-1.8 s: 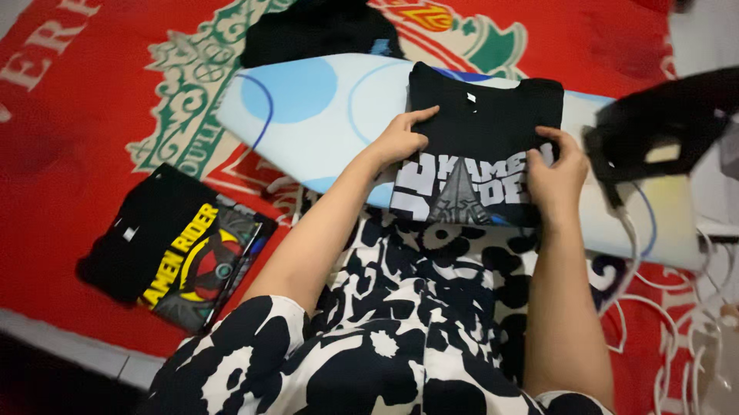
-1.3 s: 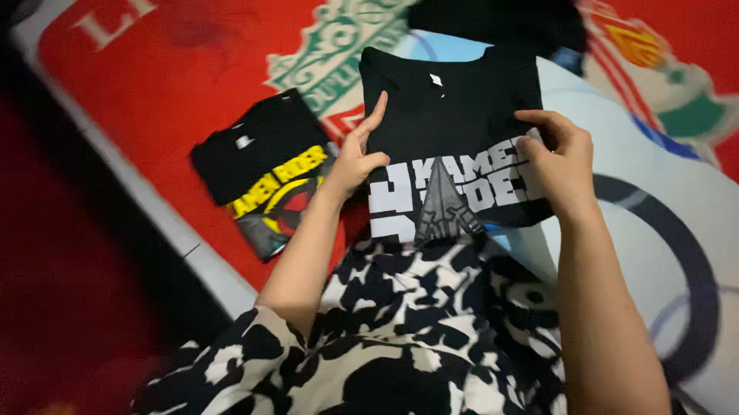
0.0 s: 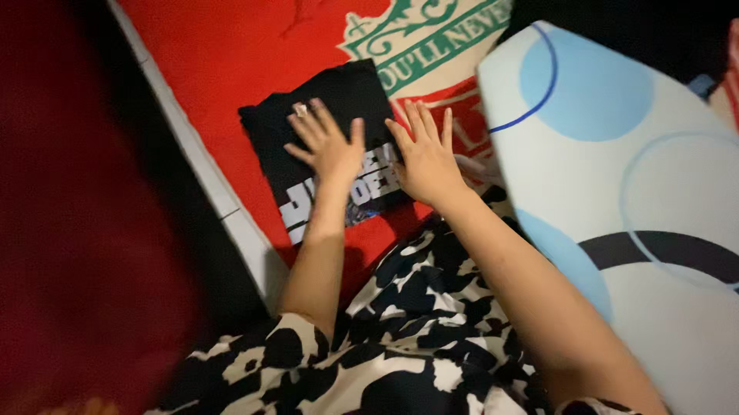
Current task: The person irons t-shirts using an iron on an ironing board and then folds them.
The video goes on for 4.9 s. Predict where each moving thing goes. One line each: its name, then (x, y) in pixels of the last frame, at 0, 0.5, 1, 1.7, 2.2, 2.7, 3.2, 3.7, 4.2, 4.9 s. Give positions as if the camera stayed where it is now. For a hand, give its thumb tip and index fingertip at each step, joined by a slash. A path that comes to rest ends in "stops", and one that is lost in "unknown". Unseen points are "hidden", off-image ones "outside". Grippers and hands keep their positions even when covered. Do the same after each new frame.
black t-shirt with grey Kamen Rider lettering: (327, 150) (311, 156) stops
black t-shirt with blue graphic: (647, 32) (647, 32) (624, 43) (661, 58) outside (636, 233) (632, 237) (639, 222) (634, 220) (621, 192)
left hand: (359, 122)/(311, 99) (600, 98)/(605, 53) (594, 54)/(597, 27) (680, 36)/outside (641, 122)/(708, 107) (541, 178)/(587, 168) (543, 288)/(594, 272) (600, 177)/(601, 178) (584, 238)/(646, 227) outside
right hand: (395, 171)/(392, 123) (590, 130)/(636, 85) (669, 84)/(706, 60) outside outside outside outside outside outside outside

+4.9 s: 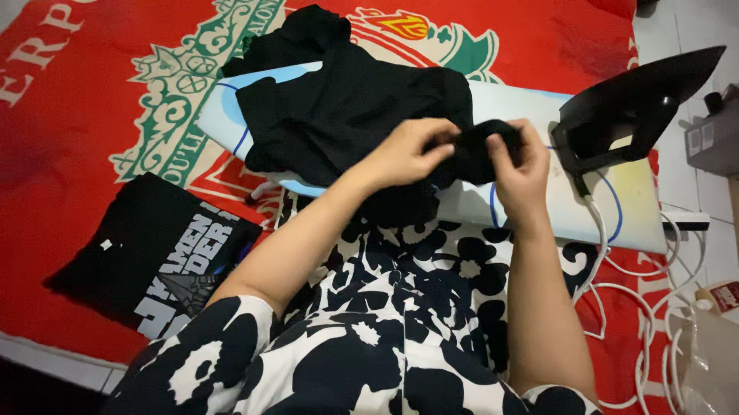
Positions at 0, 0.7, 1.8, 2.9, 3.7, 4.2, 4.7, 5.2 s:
black t-shirt with blue graphic: (364, 127) (334, 129) (352, 105) (389, 190) (429, 210) (413, 165) (401, 194) (402, 197)
left hand: (455, 155)/(459, 126) (280, 117)/(255, 83) (308, 43)/(295, 26) (425, 181)/(424, 172) (429, 201)/(437, 176) (361, 78)/(350, 73) (383, 116)/(371, 100) (376, 109)/(367, 106)
right hand: (489, 137)/(493, 139) (372, 136)/(366, 108) (486, 82)/(481, 70) (469, 120)/(459, 112) (570, 158)/(572, 148) (533, 80)/(557, 51) (498, 154)/(511, 148) (627, 126)/(626, 129)

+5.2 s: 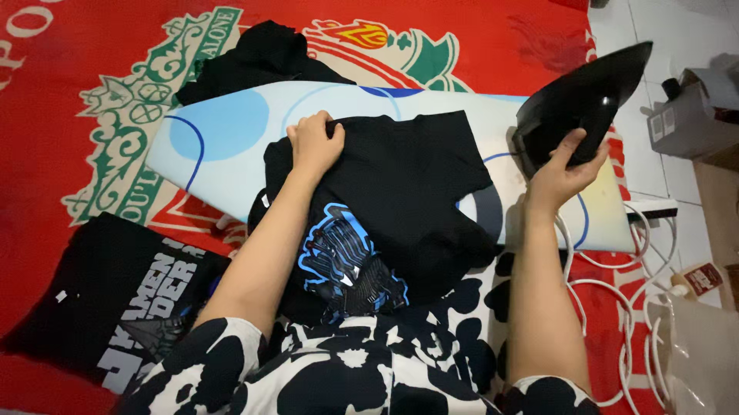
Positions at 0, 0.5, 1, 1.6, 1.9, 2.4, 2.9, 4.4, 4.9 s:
black clothes iron: (575, 113) (464, 174) (379, 128) (417, 144) (390, 138) (475, 136) (481, 142) (466, 134) (453, 155)
left hand: (340, 128)/(331, 126) (321, 120)/(315, 120) (302, 122)/(300, 138) (323, 126)/(305, 134) (319, 127)/(303, 133) (314, 127)/(305, 136) (313, 129)/(305, 137) (314, 128)/(306, 136) (326, 134)/(307, 138)
right hand: (581, 131)/(582, 132) (447, 164)/(454, 139) (355, 121)/(364, 100) (402, 138)/(415, 122) (364, 118)/(382, 100) (462, 102)/(487, 90) (475, 103)/(505, 95) (456, 98)/(482, 90) (443, 134)/(471, 127)

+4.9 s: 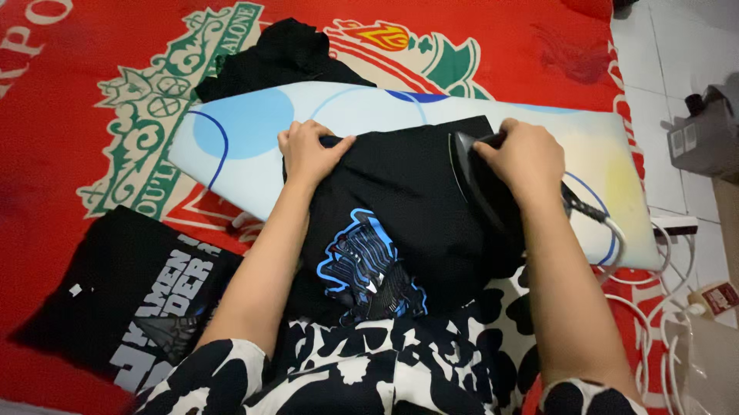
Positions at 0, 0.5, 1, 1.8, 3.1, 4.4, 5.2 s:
black clothes iron: (497, 179) (472, 170) (426, 161) (500, 167) (485, 184) (560, 178) (650, 170)
left hand: (351, 141)/(331, 143) (340, 143)/(329, 144) (336, 137)/(329, 142) (337, 136)/(327, 141) (337, 136)/(329, 140) (345, 138)/(334, 142) (396, 160)/(377, 138)
right hand: (475, 149)/(504, 144) (451, 151)/(475, 136) (396, 148)/(420, 130) (482, 133)/(509, 126) (459, 167)/(485, 152) (538, 144)/(559, 138) (666, 188)/(654, 188)

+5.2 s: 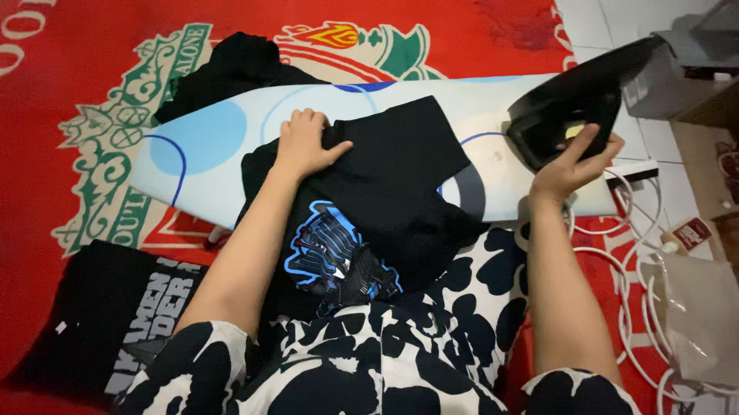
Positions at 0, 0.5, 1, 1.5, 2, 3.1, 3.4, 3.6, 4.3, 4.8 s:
black t-shirt with blue graphic: (358, 207) (365, 211) (354, 218) (343, 220) (342, 192) (338, 158) (333, 10) outside (374, 161) (358, 176)
left hand: (347, 146)/(325, 129) (347, 133)/(354, 124) (278, 97)/(277, 91) (297, 138)/(290, 126) (227, 66)/(238, 80) (231, 96)/(233, 115) outside outside (247, 122)/(221, 133) (223, 170)/(231, 160)
right hand: (596, 127)/(589, 129) (469, 198)/(479, 194) (443, 206)/(449, 183) (389, 215)/(394, 181) (419, 197)/(422, 179) (445, 68)/(431, 69) outside outside (424, 146)/(435, 117) (463, 186)/(469, 187)

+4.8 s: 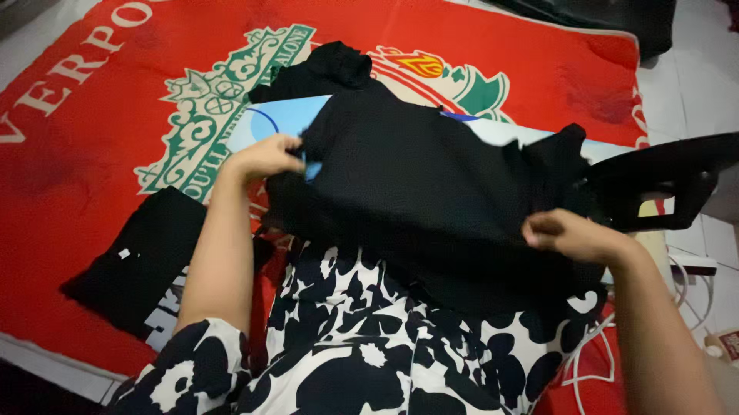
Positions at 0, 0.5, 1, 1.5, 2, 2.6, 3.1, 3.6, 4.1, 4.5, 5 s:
black t-shirt with blue graphic: (427, 202) (418, 215) (414, 236) (408, 236) (421, 242) (408, 224) (412, 241) (385, 244) (390, 237) (398, 240) (390, 243)
black clothes iron: (658, 184) (658, 184) (658, 184) (658, 184) (658, 184) (642, 182) (526, 169) (387, 147) (443, 145) (436, 164) (393, 155)
left hand: (301, 163)/(309, 154) (333, 131)/(309, 123) (327, 177)/(321, 154) (340, 158)/(334, 141) (417, 178)/(412, 152) (513, 213)/(504, 181) (364, 171)/(347, 153) (315, 154)/(311, 140) (309, 149)/(310, 139) (305, 151)/(308, 139) (325, 168)/(320, 144)
right hand: (530, 239)/(535, 242) (487, 185)/(507, 160) (531, 264)/(550, 237) (392, 175)/(391, 152) (418, 183)/(427, 151) (650, 206)/(663, 204) (521, 147)/(563, 141) (356, 137)/(369, 115) (413, 127)/(428, 111) (410, 170)/(421, 151) (364, 145)/(369, 128)

